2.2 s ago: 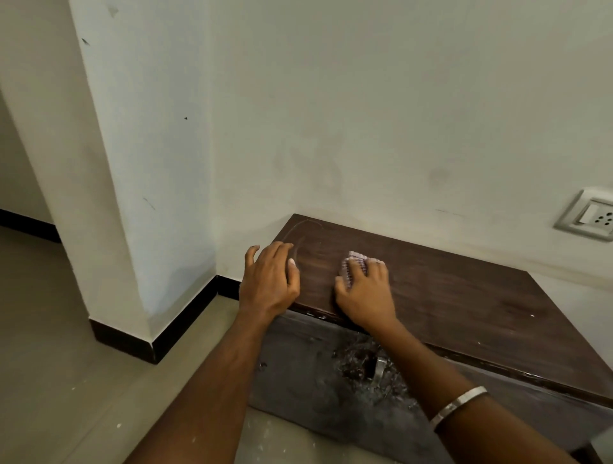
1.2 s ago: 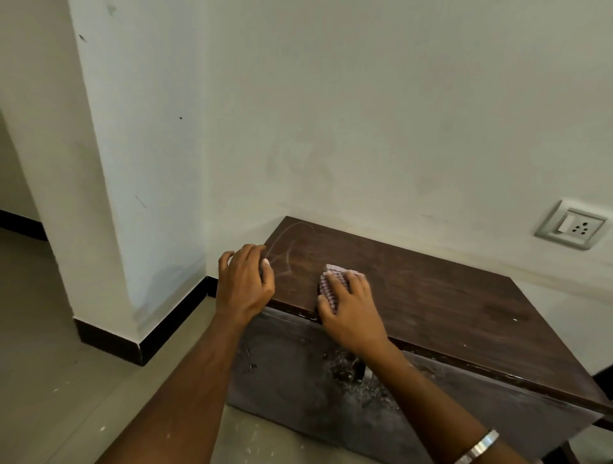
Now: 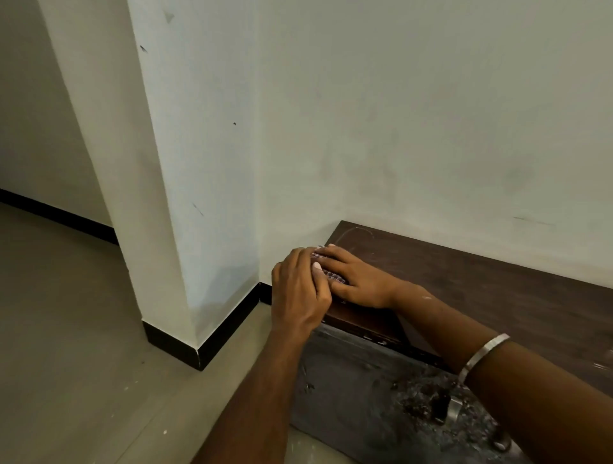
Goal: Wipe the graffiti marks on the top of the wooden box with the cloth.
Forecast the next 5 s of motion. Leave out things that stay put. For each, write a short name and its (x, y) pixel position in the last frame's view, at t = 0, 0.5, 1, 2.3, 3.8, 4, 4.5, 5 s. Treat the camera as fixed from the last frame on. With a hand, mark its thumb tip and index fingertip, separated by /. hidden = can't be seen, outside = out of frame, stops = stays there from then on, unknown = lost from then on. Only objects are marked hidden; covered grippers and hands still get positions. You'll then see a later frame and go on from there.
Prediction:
purple checkered cloth: (327, 267) (345, 226) (401, 236) outside outside outside (382, 295) (462, 324)
left hand: (316, 265)/(316, 251) (318, 266)/(316, 250) (319, 268)/(314, 253) (314, 276)/(300, 270) (363, 310)/(345, 296) (361, 312)/(345, 292) (324, 318)/(309, 295) (363, 324)/(342, 296)
right hand: (323, 279)/(310, 254) (343, 232)/(344, 218) (391, 243)/(402, 228) outside outside outside (366, 314)/(372, 279) (458, 344)/(456, 308)

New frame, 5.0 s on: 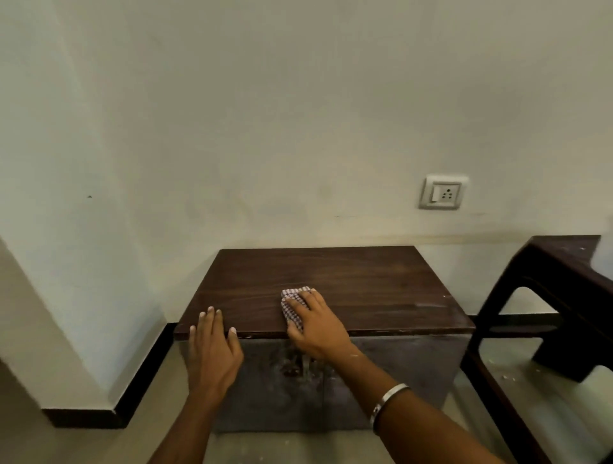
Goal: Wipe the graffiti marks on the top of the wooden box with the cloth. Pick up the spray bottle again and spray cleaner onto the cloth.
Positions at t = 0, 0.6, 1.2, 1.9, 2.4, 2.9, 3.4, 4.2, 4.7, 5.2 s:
purple checkered cloth: (294, 304) (456, 303) (507, 331) (492, 331) (547, 293) (570, 269) (562, 257) (501, 200) (443, 207) (445, 218)
clear spray bottle with blue nozzle: hidden hidden outside outside outside outside outside outside (533, 335) (545, 341)
left hand: (230, 329)/(214, 314) (258, 331)/(244, 311) (344, 341)/(335, 316) (503, 317)/(524, 329) (565, 282)/(557, 284) (604, 262)/(569, 254) (551, 231)/(570, 235) (487, 178)/(504, 174) (431, 186)/(448, 185) (432, 196)/(446, 193)
right hand: (290, 319)/(292, 294) (452, 323)/(453, 303) (518, 325)/(520, 311) (509, 329)/(480, 322) outside outside outside outside (494, 236)/(491, 251) (511, 243)/(510, 265)

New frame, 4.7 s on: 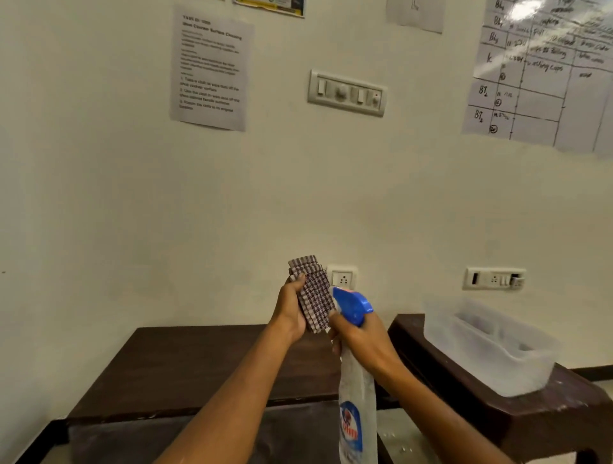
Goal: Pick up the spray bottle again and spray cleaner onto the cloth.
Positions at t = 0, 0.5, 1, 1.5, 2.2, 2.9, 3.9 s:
purple checkered cloth: (313, 293) (315, 300) (319, 305) (322, 306) (350, 300) (447, 268) (438, 300)
clear spray bottle with blue nozzle: (356, 381) (367, 386) (375, 407) (382, 425) (407, 389) (522, 268) (528, 305)
left hand: (304, 278)/(317, 278) (306, 285)/(316, 283) (311, 289)/(322, 288) (314, 291)/(323, 289) (340, 283)/(349, 281) (441, 249)/(444, 246) (434, 280)/(436, 278)
right hand: (329, 313)/(331, 323) (342, 318)/(344, 333) (345, 346)/(351, 357) (349, 367)/(353, 376) (373, 321)/(375, 325) (513, 192)/(516, 202) (508, 257)/(525, 270)

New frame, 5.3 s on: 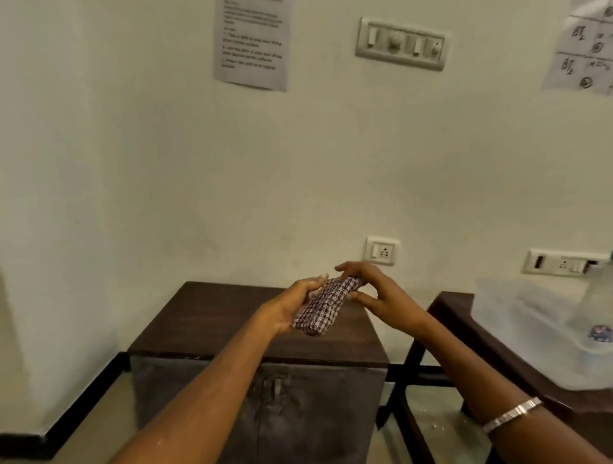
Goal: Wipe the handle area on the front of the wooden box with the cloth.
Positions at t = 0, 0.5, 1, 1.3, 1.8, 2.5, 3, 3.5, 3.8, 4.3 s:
purple checkered cloth: (326, 304) (280, 394) (275, 395) (273, 410) (273, 418) (272, 417) (265, 408) (240, 393) (242, 394) (237, 413)
left hand: (329, 276)/(341, 291) (272, 375)/(272, 382) (269, 377)/(265, 389) (268, 391)/(265, 403) (266, 396)/(260, 409) (268, 410)/(257, 411) (261, 392)/(252, 393) (234, 379)/(225, 385) (239, 376)/(228, 384) (236, 396)/(225, 406)
right hand: (344, 294)/(339, 277) (292, 380)/(294, 377) (284, 378)/(295, 377) (281, 393)/(291, 390) (282, 401)/(289, 398) (278, 408)/(291, 401) (277, 397)/(286, 393) (252, 374)/(260, 373) (254, 376)/(263, 374) (247, 397)/(255, 392)

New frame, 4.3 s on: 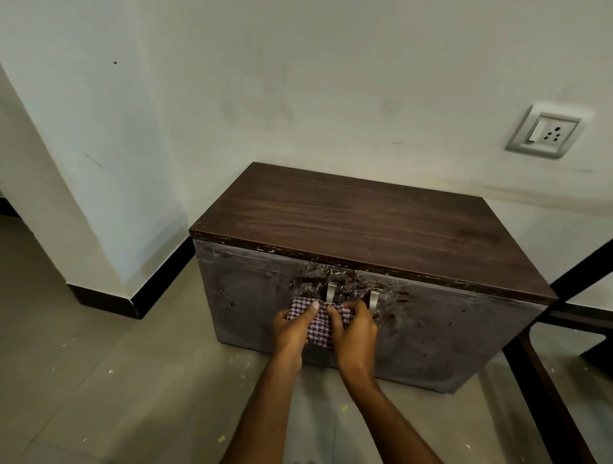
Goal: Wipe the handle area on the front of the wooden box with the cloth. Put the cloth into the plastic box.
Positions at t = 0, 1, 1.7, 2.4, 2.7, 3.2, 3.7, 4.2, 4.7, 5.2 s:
purple checkered cloth: (320, 320) (318, 320) (319, 311) (368, 271) (442, 248) outside outside outside outside outside
left hand: (318, 302)/(304, 308) (317, 316)/(302, 309) (298, 284)/(308, 296) (352, 233)/(344, 240) (450, 191)/(412, 186) outside outside outside outside outside
right hand: (333, 305)/(342, 301) (333, 309)/(342, 306) (335, 298)/(346, 295) (375, 255)/(374, 261) (439, 232)/(437, 230) outside outside outside outside outside

